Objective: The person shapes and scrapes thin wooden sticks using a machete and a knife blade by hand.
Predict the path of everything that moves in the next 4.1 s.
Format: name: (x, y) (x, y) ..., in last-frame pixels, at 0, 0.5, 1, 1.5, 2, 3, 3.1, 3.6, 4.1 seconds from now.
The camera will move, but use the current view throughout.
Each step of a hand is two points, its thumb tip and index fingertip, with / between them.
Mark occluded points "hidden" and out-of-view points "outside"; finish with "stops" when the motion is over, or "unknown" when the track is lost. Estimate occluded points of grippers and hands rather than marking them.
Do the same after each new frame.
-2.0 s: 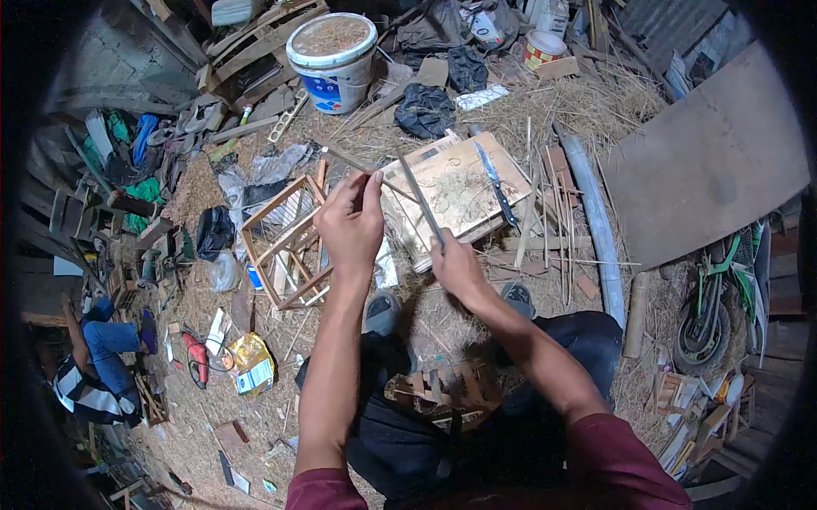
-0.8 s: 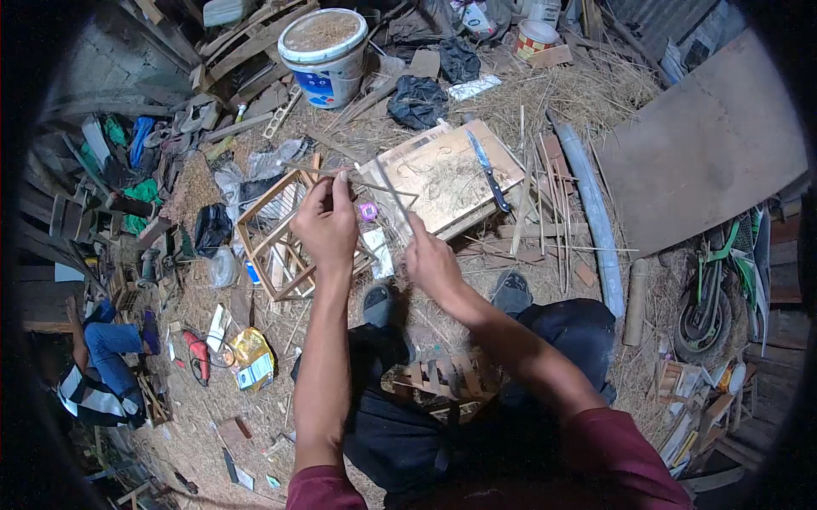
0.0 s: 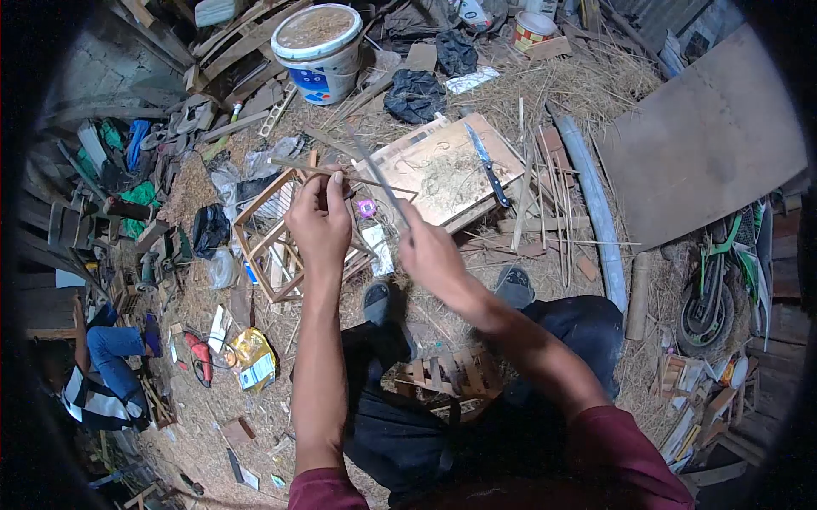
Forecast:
machete with black handle: (392, 199) (402, 207) (416, 205) (432, 216) (406, 208) (469, 161) (407, 165) (467, 110) (374, 195)
thin wooden stick: (347, 177) (348, 178) (343, 179) (350, 180) (355, 184) (373, 228) (389, 243) (403, 261) (382, 241)
left hand: (335, 176)/(336, 171) (335, 178)/(336, 170) (332, 176)/(333, 171) (336, 179)/(334, 175) (350, 180)/(346, 178) (369, 183)/(385, 179) (394, 199)/(410, 204) (409, 234)/(426, 227) (385, 210)/(397, 210)
right hand: (405, 235)/(404, 203) (419, 245)/(414, 212) (433, 242)/(431, 222) (447, 251)/(450, 234) (422, 236)/(418, 208) (456, 177)/(473, 183) (448, 196)/(460, 194) (493, 153)/(500, 149) (434, 197)/(435, 187)

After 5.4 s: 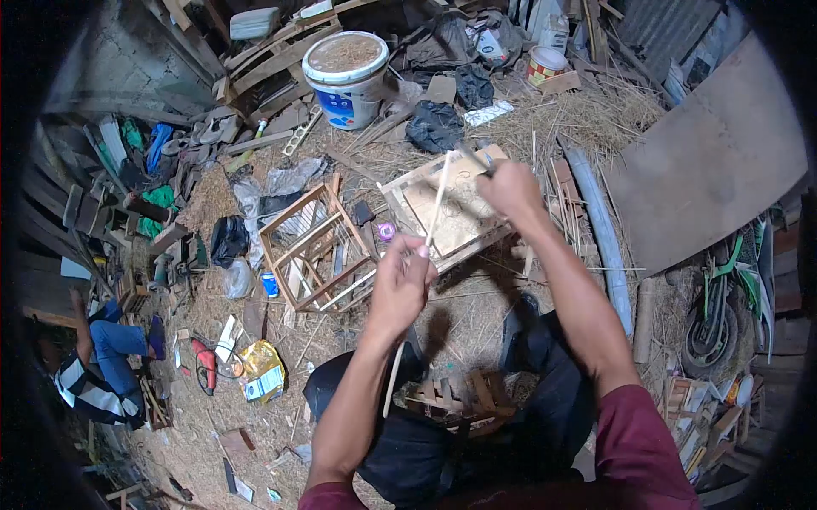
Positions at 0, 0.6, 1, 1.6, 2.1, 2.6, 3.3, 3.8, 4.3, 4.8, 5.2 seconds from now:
machete with black handle: (475, 158) (436, 159) (409, 195) (393, 208) (476, 158) (534, 154) (454, 162) (526, 172) (507, 149) (438, 167) (416, 207)
thin wooden stick: (417, 275) (423, 274) (415, 262) (409, 245) (415, 267) (441, 269) (430, 274) (416, 268) (441, 277) (421, 267) (422, 254)
left hand: (422, 244)/(423, 245) (429, 232)/(435, 236) (428, 227)/(426, 220) (411, 214)/(411, 194) (426, 216)/(426, 203) (447, 248)/(451, 219) (438, 229)/(442, 203) (422, 232)/(422, 198) (449, 263)/(455, 221) (426, 226)/(428, 194) (428, 211)/(426, 182)
right hand: (483, 185)/(490, 184) (475, 191)/(482, 184) (464, 211)/(465, 203) (449, 224)/(451, 215) (487, 182)/(490, 183) (522, 162)/(527, 168) (492, 189)/(499, 184) (514, 171)/(517, 174) (502, 172)/(505, 173) (481, 194)/(486, 191) (470, 221)/(473, 213)

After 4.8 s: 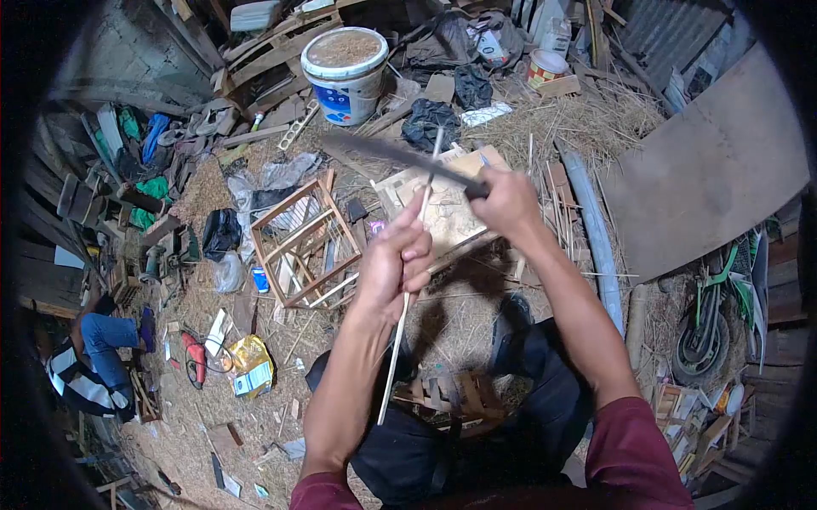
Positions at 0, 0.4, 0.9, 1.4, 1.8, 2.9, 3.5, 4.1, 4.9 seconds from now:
machete with black handle: (431, 167) (408, 206) (480, 176) (516, 134) (449, 169) (419, 169) (425, 160) (423, 176) (434, 185)
thin wooden stick: (411, 268) (412, 254) (406, 254) (404, 222) (385, 148) (396, 163) (415, 160) (393, 152) (403, 149)
left hand: (417, 227)/(420, 193) (419, 211)/(419, 181) (415, 214)/(422, 192) (402, 188)/(417, 180) (396, 157)/(400, 141) (384, 161)/(383, 148) (407, 158)/(407, 144) (379, 146)/(378, 135) (396, 144)/(393, 135)
right hand: (474, 195)/(480, 193) (462, 223)/(466, 214) (486, 200)/(489, 202) (511, 179)/(518, 190) (436, 203)/(439, 212) (440, 207)/(442, 202) (447, 199)/(449, 196) (447, 208)/(450, 204) (459, 217)/(461, 213)

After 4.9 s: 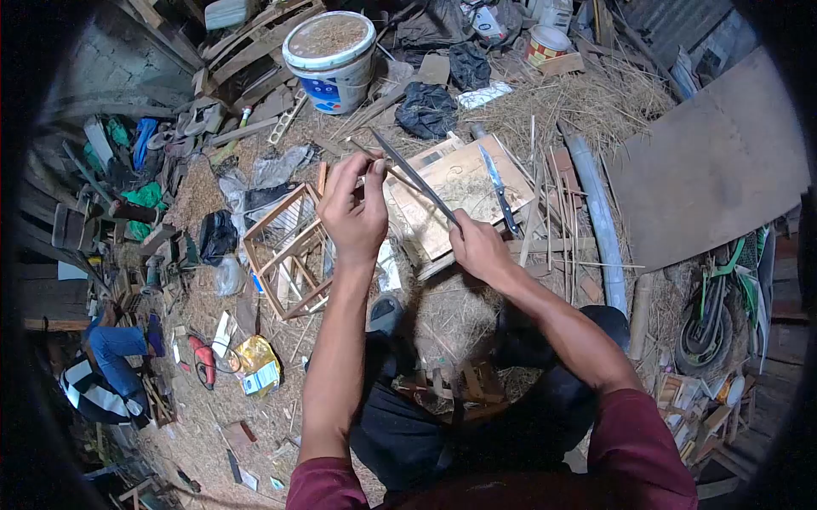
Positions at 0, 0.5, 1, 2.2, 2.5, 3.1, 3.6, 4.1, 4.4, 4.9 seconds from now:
machete with black handle: (428, 191) (447, 207) (418, 192) (442, 208) (415, 204) (434, 214) (440, 215) (442, 213) (409, 210) (414, 207)
thin wooden stick: (387, 168) (383, 172) (394, 184) (377, 181) (387, 189) (386, 190) (385, 185) (383, 186) (382, 194) (386, 198)
left hand: (378, 163)/(374, 153) (366, 164)/(363, 157) (384, 181)/(375, 173) (343, 168)/(342, 160) (363, 186)/(367, 181) (368, 187)/(368, 184) (366, 181)/(368, 178) (361, 181)/(363, 177) (359, 189)/(360, 182) (367, 195)/(370, 188)
right hand: (455, 226)/(457, 221) (467, 237)/(469, 230) (435, 231)/(435, 213) (459, 239)/(460, 229) (438, 241)/(439, 220) (454, 244)/(454, 233) (460, 247)/(462, 241) (457, 250)/(456, 240) (435, 248)/(433, 232) (444, 251)/(444, 236)

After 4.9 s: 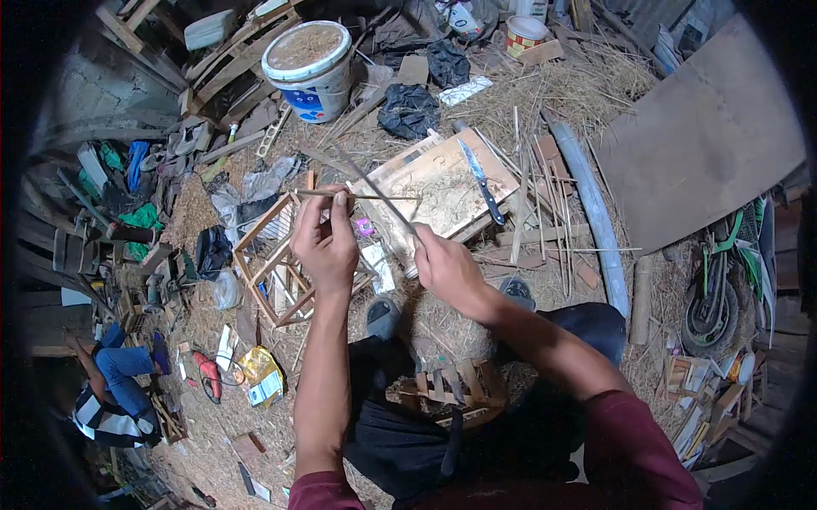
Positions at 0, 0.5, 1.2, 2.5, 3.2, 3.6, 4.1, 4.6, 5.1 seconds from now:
machete with black handle: (388, 204) (417, 209) (434, 212) (429, 212) (406, 209) (420, 212) (428, 213) (438, 218) (406, 227)
left hand: (336, 195)/(338, 188) (337, 192)/(339, 185) (330, 184)/(331, 176) (336, 184)/(338, 181) (319, 190)/(320, 189) (322, 189)/(325, 191) (325, 192)/(326, 195) (322, 197)/(321, 189) (323, 201)/(329, 193)
right hand: (422, 245)/(421, 231) (439, 240)/(437, 229) (457, 249)/(458, 241) (446, 246)/(447, 241) (430, 242)/(431, 233) (441, 241)/(444, 234) (451, 244)/(453, 237) (461, 253)/(464, 244) (431, 258)/(429, 245)

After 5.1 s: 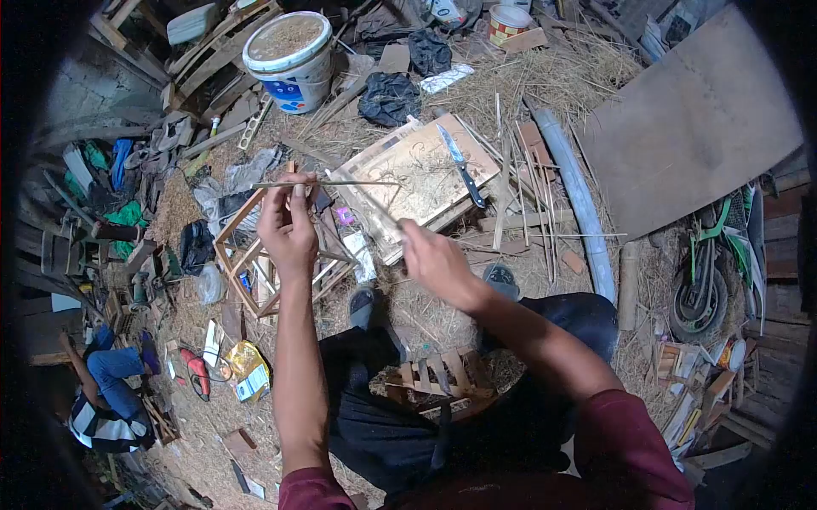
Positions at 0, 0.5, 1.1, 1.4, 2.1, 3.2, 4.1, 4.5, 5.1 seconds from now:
machete with black handle: (382, 210) (410, 202) (418, 208) (424, 189) (382, 167) (416, 133) (412, 170) (379, 183) (356, 178)
thin wooden stick: (323, 184) (321, 177) (321, 171) (281, 194) (240, 201) (334, 162) (339, 201) (314, 206) (305, 203)
left hand: (296, 185)/(302, 177) (300, 179)/(306, 173) (318, 171)/(322, 167) (240, 194)/(244, 180) (250, 198)/(253, 180) (349, 226)/(357, 213) (325, 246)/(330, 203) (292, 207)/(290, 198) (289, 197)/(283, 192)
right hand: (408, 242)/(406, 228) (433, 240)/(436, 237) (442, 249)/(445, 242) (420, 209)/(429, 225) (372, 203)/(376, 213) (393, 162)/(400, 165) (386, 167)/(393, 182) (375, 204)/(380, 220) (376, 220)/(376, 210)

